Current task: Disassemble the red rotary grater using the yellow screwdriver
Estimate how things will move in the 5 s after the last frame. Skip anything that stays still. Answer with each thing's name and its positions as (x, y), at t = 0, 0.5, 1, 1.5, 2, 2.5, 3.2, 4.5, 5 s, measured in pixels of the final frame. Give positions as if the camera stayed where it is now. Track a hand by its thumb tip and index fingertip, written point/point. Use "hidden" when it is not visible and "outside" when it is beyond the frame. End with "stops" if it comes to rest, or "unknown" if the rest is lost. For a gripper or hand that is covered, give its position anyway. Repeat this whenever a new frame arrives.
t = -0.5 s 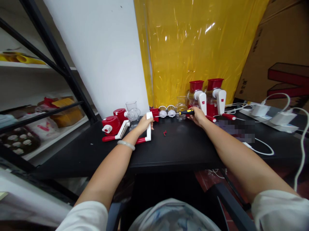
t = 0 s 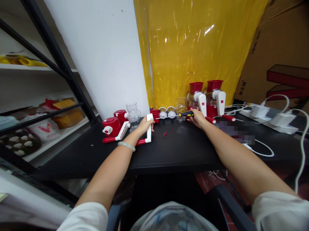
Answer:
yellow and black screwdriver: (180, 115) (180, 115) (180, 113) (181, 113) (182, 115) (182, 115) (182, 115) (176, 122) (176, 122)
left hand: (155, 122)/(152, 119) (157, 122)/(153, 119) (157, 123)/(154, 120) (156, 123)/(154, 120) (156, 123)/(155, 119) (157, 123)/(154, 119) (158, 125)/(155, 120) (158, 126)/(162, 113) (156, 125)/(163, 113)
right hand: (190, 108)/(189, 111) (190, 106)/(190, 111) (190, 105)/(192, 110) (193, 104)/(193, 109) (193, 106)/(193, 109) (194, 106)/(193, 109) (194, 105)/(193, 109) (181, 118)/(184, 117) (181, 124)/(182, 120)

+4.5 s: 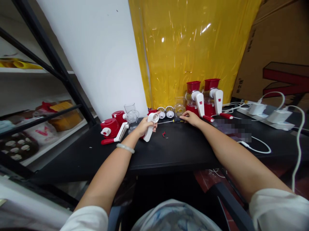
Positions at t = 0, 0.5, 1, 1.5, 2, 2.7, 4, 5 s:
yellow and black screwdriver: (175, 121) (174, 122) (179, 107) (174, 112) (174, 111) hidden (172, 115) (171, 116)
white crank handle with red grip: (150, 129) (149, 128) (146, 123) (137, 118) (137, 117) (139, 116) (144, 133) (143, 135)
left hand: (156, 126)/(160, 113) (154, 125)/(161, 113) (138, 108)/(150, 111) (132, 117)/(136, 107) (135, 118)/(140, 109) (140, 113)/(141, 111) (145, 114)/(148, 119) (147, 115)/(148, 122)
right hand: (179, 118)/(183, 117) (179, 123)/(180, 119) (192, 103)/(193, 106) (186, 101)/(188, 105) (187, 100)/(189, 103) unknown

